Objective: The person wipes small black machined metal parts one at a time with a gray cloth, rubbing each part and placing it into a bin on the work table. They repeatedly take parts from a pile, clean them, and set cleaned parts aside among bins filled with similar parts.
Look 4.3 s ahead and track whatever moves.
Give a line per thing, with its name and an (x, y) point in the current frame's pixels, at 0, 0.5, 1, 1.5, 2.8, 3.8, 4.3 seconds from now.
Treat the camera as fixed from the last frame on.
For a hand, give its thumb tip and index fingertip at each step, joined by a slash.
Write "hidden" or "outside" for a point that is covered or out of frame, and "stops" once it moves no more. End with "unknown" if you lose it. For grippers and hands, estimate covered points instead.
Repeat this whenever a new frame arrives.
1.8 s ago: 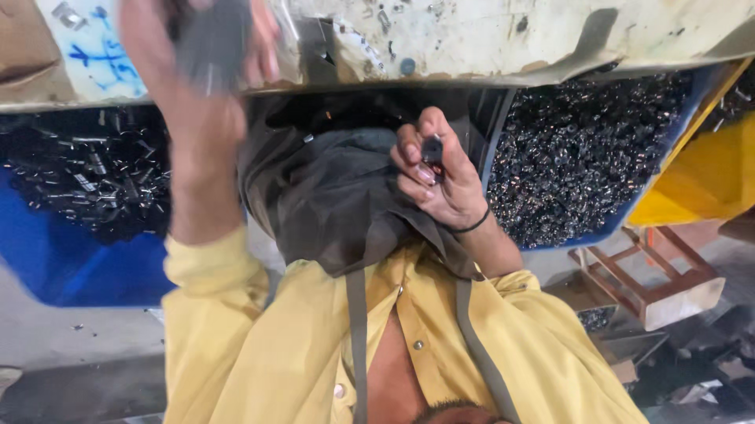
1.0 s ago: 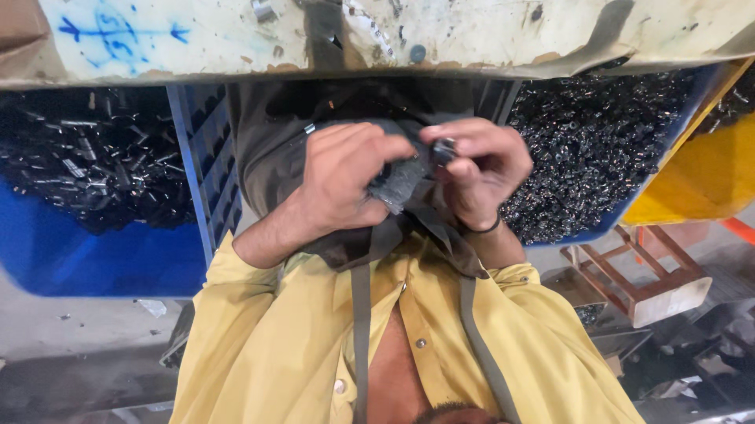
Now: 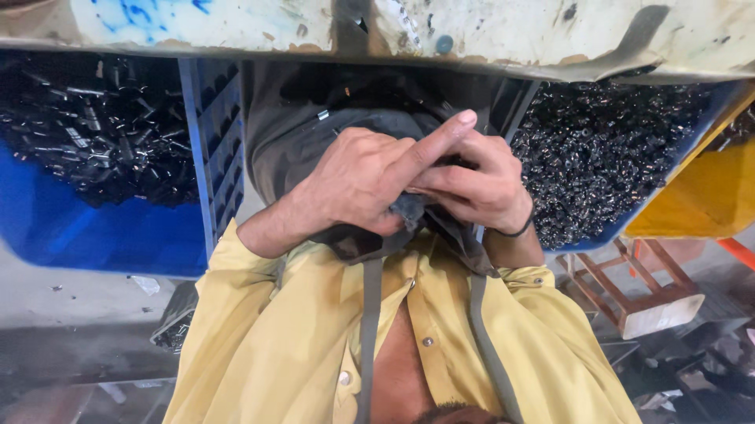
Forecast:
gray cloth: (408, 210) (217, 35) (328, 127) (410, 197) outside (427, 199) (410, 202)
small black metal insert: hidden (456, 126) (458, 126) (413, 158) hidden hidden hidden
small black metal insert: hidden hidden hidden hidden (512, 140) (441, 165) hidden
left hand: (392, 209)/(450, 113) (234, 89)/outside unknown
right hand: (414, 187)/(414, 173) (484, 105)/(443, 107) (489, 121)/(452, 110) (417, 171)/(429, 157) (535, 145)/(511, 128) (447, 168)/(463, 163) (418, 183)/(418, 169)

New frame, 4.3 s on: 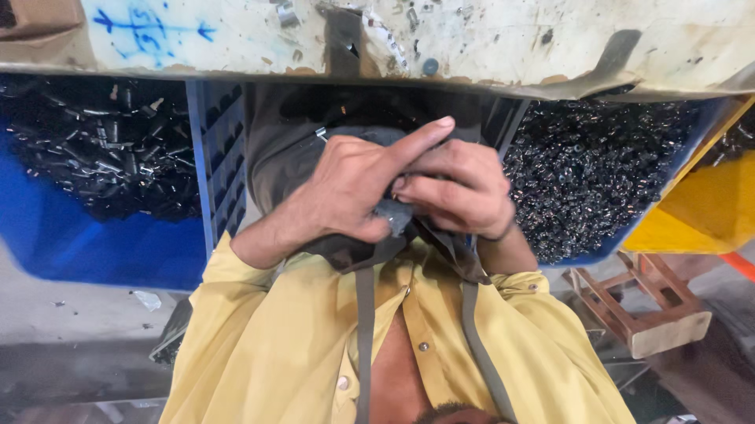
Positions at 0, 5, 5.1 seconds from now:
gray cloth: (395, 216) (373, 161) (405, 183)
black tubular housing: hidden (367, 125) (396, 156)
handful of small black inserts: hidden (606, 222) (598, 209)
left hand: (394, 216)/(444, 123) (402, 129)/(383, 128) (433, 159)/(425, 142)
right hand: (404, 198)/(402, 184) (637, 215)/(629, 220) (623, 208)/(601, 199)

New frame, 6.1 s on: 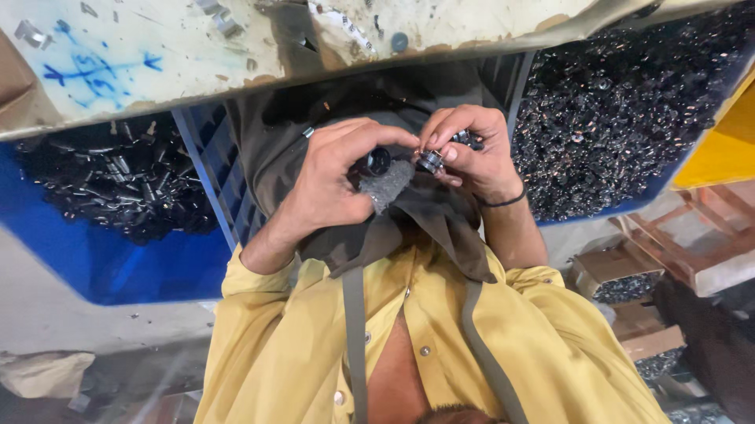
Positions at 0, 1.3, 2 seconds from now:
gray cloth: (387, 185) (400, 217) outside
black tubular housing: (375, 160) (396, 192) hidden
small black metal insert: (431, 160) (408, 184) hidden
handful of small black inserts: (467, 139) hidden (429, 127)
left hand: (388, 181)/(407, 144) (393, 224)/(431, 125) outside/(0, 72)
right hand: (446, 148)/(438, 143) (406, 183)/(417, 176) (452, 89)/(404, 88)

